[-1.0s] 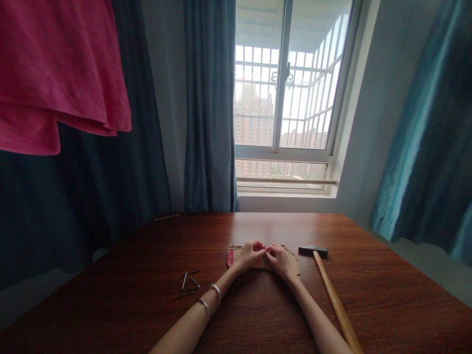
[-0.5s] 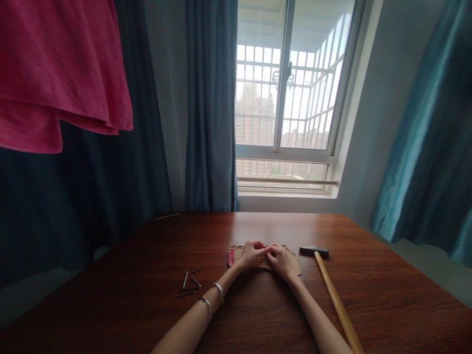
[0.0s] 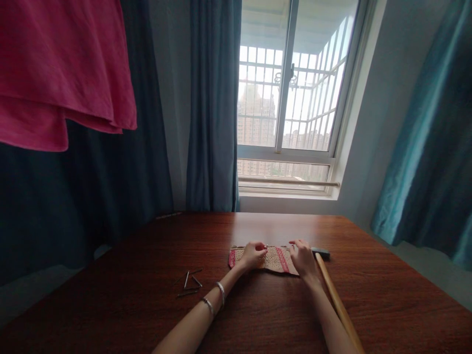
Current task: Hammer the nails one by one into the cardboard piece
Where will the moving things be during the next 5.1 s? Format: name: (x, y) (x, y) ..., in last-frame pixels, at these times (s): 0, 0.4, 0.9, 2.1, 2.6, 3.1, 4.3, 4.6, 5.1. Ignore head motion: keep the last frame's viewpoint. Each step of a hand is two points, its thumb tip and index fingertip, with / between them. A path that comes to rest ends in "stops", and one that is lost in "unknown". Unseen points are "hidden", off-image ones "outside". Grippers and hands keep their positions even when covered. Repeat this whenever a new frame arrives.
wooden-handled hammer: (330, 287) (330, 287) (330, 286) (293, 271) (289, 273) (288, 271) (285, 270) stops
right hand: (293, 248)/(289, 245) (333, 279)/(338, 281) (334, 299)/(338, 303) (299, 275)/(299, 285) (295, 273)/(296, 283) (291, 272)/(293, 280) (289, 272)/(290, 279) stops

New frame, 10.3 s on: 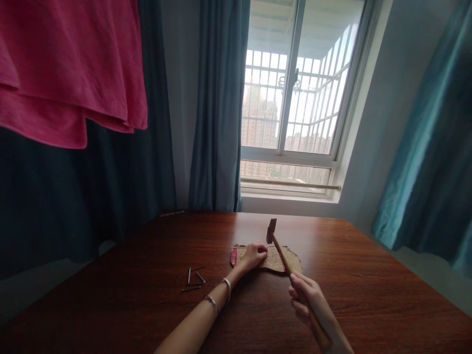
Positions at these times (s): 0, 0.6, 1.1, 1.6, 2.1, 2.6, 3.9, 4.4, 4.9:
wooden-handled hammer: (288, 270) (310, 270) (324, 277) (321, 278) stops
left hand: (266, 253)/(268, 254) (266, 256)/(268, 254) (267, 259)/(269, 241) (267, 259)/(268, 239) (265, 259)/(267, 238) (258, 250)/(263, 239) (184, 275)/(182, 280) unknown
right hand: (290, 274)/(292, 283) (310, 281)/(305, 267) (324, 283)/(323, 276) (323, 285)/(323, 277) (317, 274)/(324, 260) (278, 254)/(276, 252) (282, 258)/(280, 253) stops

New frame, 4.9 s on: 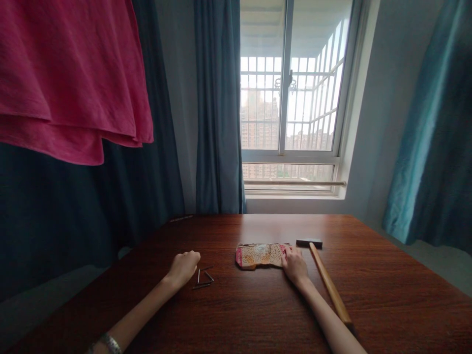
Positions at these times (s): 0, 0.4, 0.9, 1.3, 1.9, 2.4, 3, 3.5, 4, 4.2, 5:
metal nail: hidden (235, 237) (266, 249) (270, 252) (273, 252) (277, 249) (272, 245) stops
right hand: (285, 255)/(284, 251) (287, 252)/(284, 249) (280, 252)/(274, 250) (276, 254)/(270, 251) (275, 250)/(270, 250) (280, 245)/(277, 245) (274, 240)/(271, 240) stops

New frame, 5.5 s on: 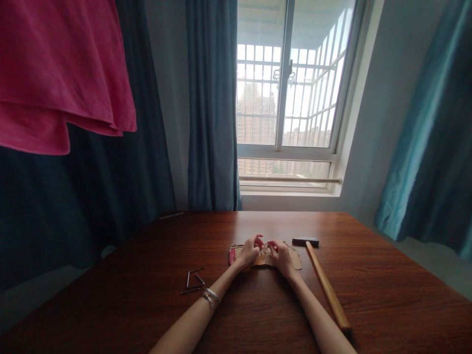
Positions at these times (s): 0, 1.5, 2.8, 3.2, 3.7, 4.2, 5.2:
wooden-handled hammer: (320, 275) (320, 275) (320, 275) (320, 275) (321, 275) (321, 265) (293, 260)
left hand: (258, 248)/(264, 237) (268, 246)/(268, 244) stops
right hand: (270, 245)/(266, 244) (271, 247)/(267, 249) (278, 243)/(273, 243) (304, 246)/(302, 246) (317, 270)/(320, 272) (312, 256)/(316, 261) (288, 254)/(292, 263)

